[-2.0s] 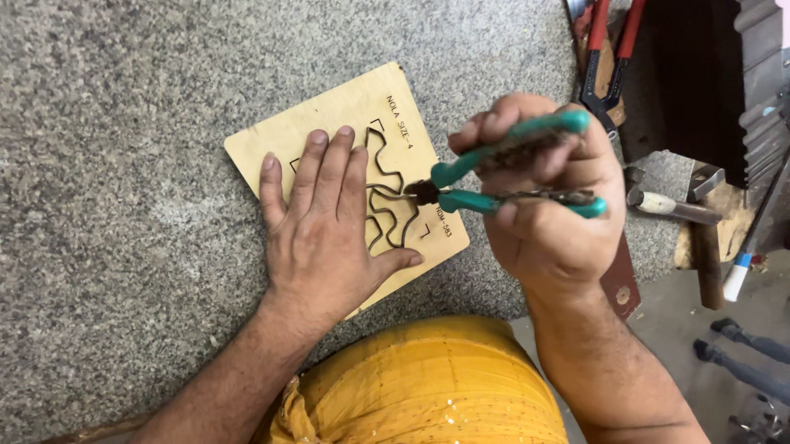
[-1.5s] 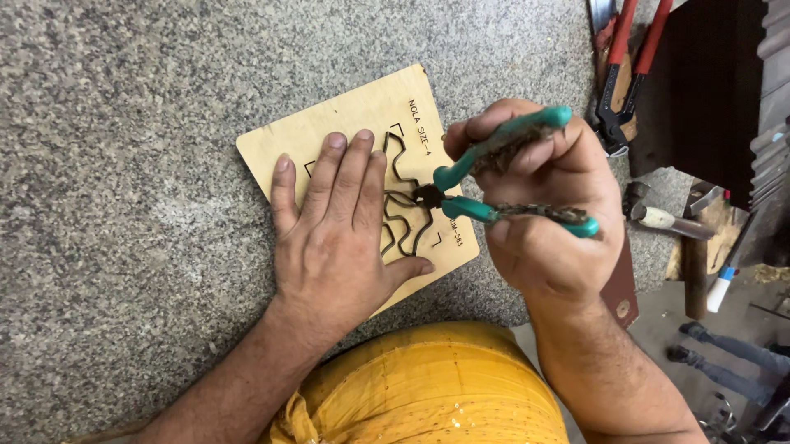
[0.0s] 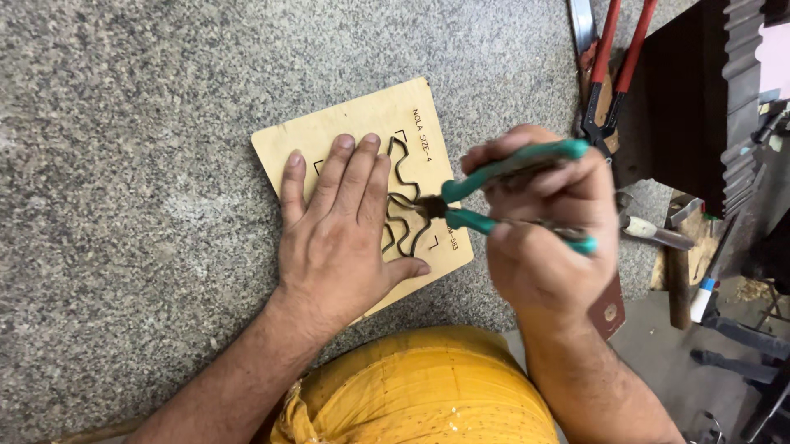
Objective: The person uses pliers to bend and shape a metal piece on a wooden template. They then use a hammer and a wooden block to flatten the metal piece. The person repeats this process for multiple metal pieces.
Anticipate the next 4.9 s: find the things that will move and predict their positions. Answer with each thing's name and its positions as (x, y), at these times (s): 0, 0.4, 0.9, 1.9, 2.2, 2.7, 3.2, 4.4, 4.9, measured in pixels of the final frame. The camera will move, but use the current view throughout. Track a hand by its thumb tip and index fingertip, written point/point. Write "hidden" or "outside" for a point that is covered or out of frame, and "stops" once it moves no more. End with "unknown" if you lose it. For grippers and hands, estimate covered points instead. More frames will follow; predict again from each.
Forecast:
wooden die template board: (363, 200) (378, 201) (391, 204) (398, 209) (409, 192) (396, 190) (389, 184) (389, 184) (388, 197)
teal-handled cutting pliers: (500, 200) (539, 199) (507, 213) (517, 211) (545, 235) (498, 242) (475, 232) (494, 264) (490, 258)
left hand: (423, 273)/(377, 157) (399, 287)/(403, 157) (319, 221)/(432, 162) (377, 296)/(372, 150) (388, 302)/(342, 173) (396, 304)/(337, 180) (401, 292)/(344, 170) (414, 294)/(340, 186) (384, 314)/(340, 200)
right hand: (517, 226)/(552, 183) (567, 225)/(605, 179) (529, 240)/(542, 202) (543, 225)/(566, 191) (571, 260)/(592, 224) (512, 273)/(532, 225) (496, 252)/(476, 221) (501, 291)/(522, 259) (510, 290)/(537, 208)

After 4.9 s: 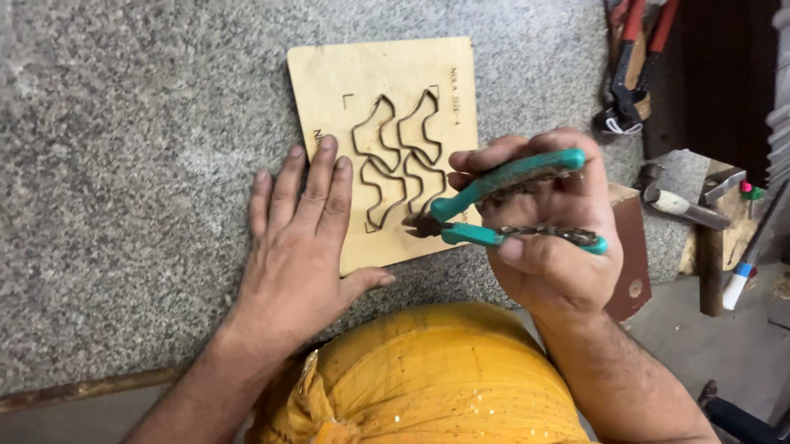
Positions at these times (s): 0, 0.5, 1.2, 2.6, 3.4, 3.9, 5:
wooden die template board: (390, 154) (386, 143) (380, 139) (389, 136) (398, 153) (363, 132) (364, 137)
teal-handled cutting pliers: (494, 212) (456, 196) (465, 211) (550, 207) (589, 201) (604, 214) (573, 209)
left hand: (386, 280)/(342, 160) (401, 268)/(347, 169) (406, 263)/(344, 170) (406, 262)/(350, 164) (383, 273)/(350, 157) (254, 193)/(332, 81) (382, 259)/(430, 106)
right hand: (514, 247)/(546, 156) (475, 226)/(462, 129) (480, 255)/(489, 156) (570, 245)/(615, 147) (615, 228)/(649, 158) (623, 236)/(663, 158) (596, 239)/(629, 218)

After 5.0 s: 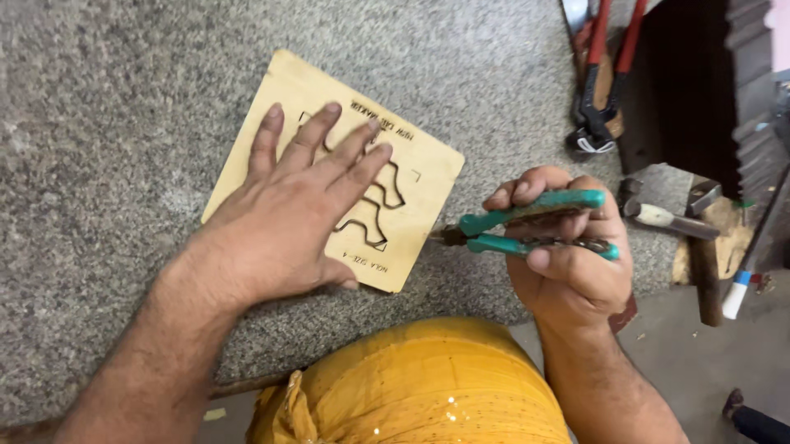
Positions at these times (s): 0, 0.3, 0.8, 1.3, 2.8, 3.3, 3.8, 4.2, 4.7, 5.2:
teal-handled cutting pliers: (518, 231) (485, 234) (466, 244) (459, 246) (431, 239) (440, 248) (493, 194) (508, 195) (501, 198) (552, 184)
left hand: (350, 287)/(384, 142) (358, 280)/(331, 130) (358, 277)/(336, 137) (355, 277)/(336, 142) (346, 283)/(349, 152) (350, 279)/(351, 151) (352, 281)/(354, 152) (356, 280)/(359, 151) (358, 280)/(360, 148) (364, 281)/(364, 149)
right hand: (542, 258)/(570, 237) (506, 265)/(518, 234) (464, 245)/(476, 253) (443, 238)/(452, 222) (438, 252)/(417, 231) (424, 263)/(373, 272) (508, 199)/(501, 124) (533, 219)/(548, 188) (517, 188)/(531, 201) (574, 206)/(609, 174)

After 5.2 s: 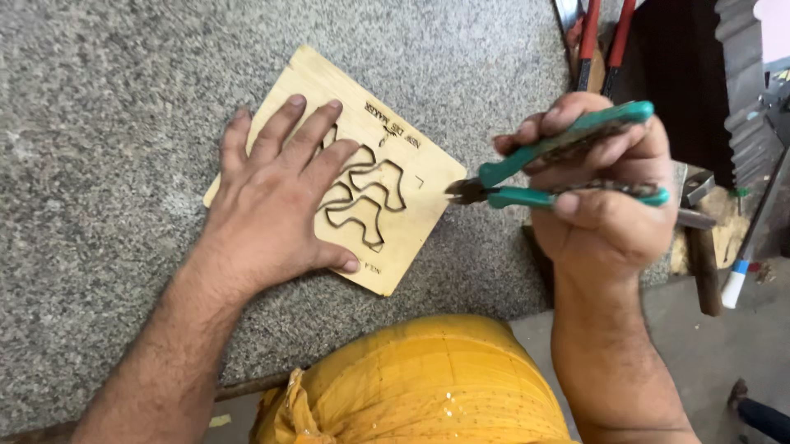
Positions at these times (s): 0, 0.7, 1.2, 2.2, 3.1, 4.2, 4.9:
wooden die template board: (336, 173) (342, 184) (342, 214) (351, 203) (352, 195) (373, 211) (357, 239)
teal-handled cutting pliers: (543, 175) (468, 204) stops
reddish-brown wooden block: (541, 259) (541, 259) (585, 267) (576, 186) (560, 253) (389, 417) (589, 290)
left hand: (355, 277)/(351, 143) (377, 286)/(338, 154) (307, 314)/(237, 154) (325, 304)/(247, 204) (333, 305)/(255, 204) (326, 297)/(287, 163) (276, 265)/(339, 149)
right hand: (564, 198)/(598, 164) (529, 216)/(560, 177) (559, 260)/(629, 195) (558, 244)/(736, 192) (552, 274)/(753, 274) (376, 327)/(528, 320) (556, 272)/(601, 211)

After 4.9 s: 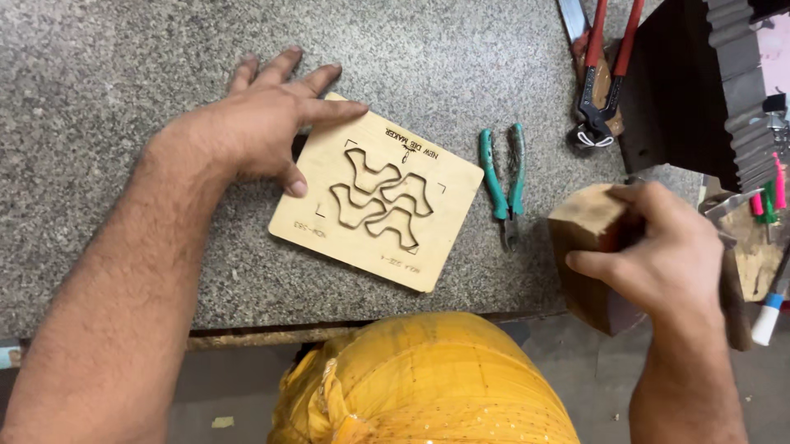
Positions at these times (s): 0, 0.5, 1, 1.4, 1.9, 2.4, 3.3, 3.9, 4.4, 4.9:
wooden die template board: (377, 195) (360, 191) (360, 195) (354, 190) (345, 193) stops
reddish-brown wooden block: (599, 257) (570, 248) (567, 250) (568, 248) (566, 254) (555, 234) stops
left hand: (302, 200)/(370, 109) (289, 195)/(249, 144) (328, 181)/(298, 132) (326, 173)/(311, 117) (324, 175)/(309, 121) (324, 174)/(313, 116) outside (376, 116)/(394, 117) (383, 125)/(388, 123) (386, 122)/(403, 107)
right hand: (571, 254)/(617, 192) (540, 235)/(581, 184) (534, 239)/(578, 187) (537, 238)/(580, 186) (539, 239)/(582, 188) (453, 254)/(468, 201) (450, 222)/(462, 202) (503, 220)/(516, 204) (523, 220)/(534, 209) (518, 217)/(530, 209)

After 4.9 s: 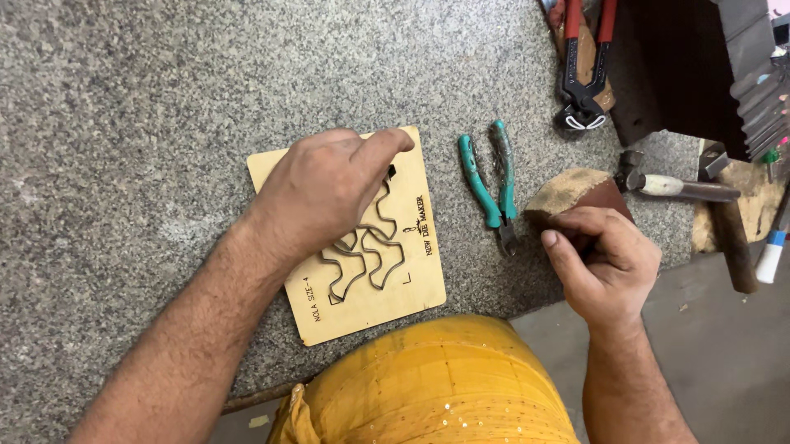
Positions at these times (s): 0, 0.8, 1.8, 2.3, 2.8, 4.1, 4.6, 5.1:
wooden die template board: (351, 234) (351, 234) (321, 234) (310, 235) (314, 252) stops
small dark metal strip piece: (390, 171) (356, 155) (287, 171) (293, 165) (296, 167) (295, 174) (437, 200) (668, 152)
left hand: (386, 162)/(401, 144) (351, 153)/(361, 114) (273, 172)/(274, 149) (282, 164)/(285, 151) (288, 168)/(290, 155) (291, 178)/(289, 157) (440, 209)/(432, 186) (675, 167)/(663, 138)
right hand: (549, 230)/(562, 221) (553, 228)/(566, 221) (399, 305)/(386, 262) (388, 314)/(373, 275) (391, 308)/(379, 274) (465, 339)/(455, 299) (638, 300)/(646, 272) (684, 238)/(709, 219)

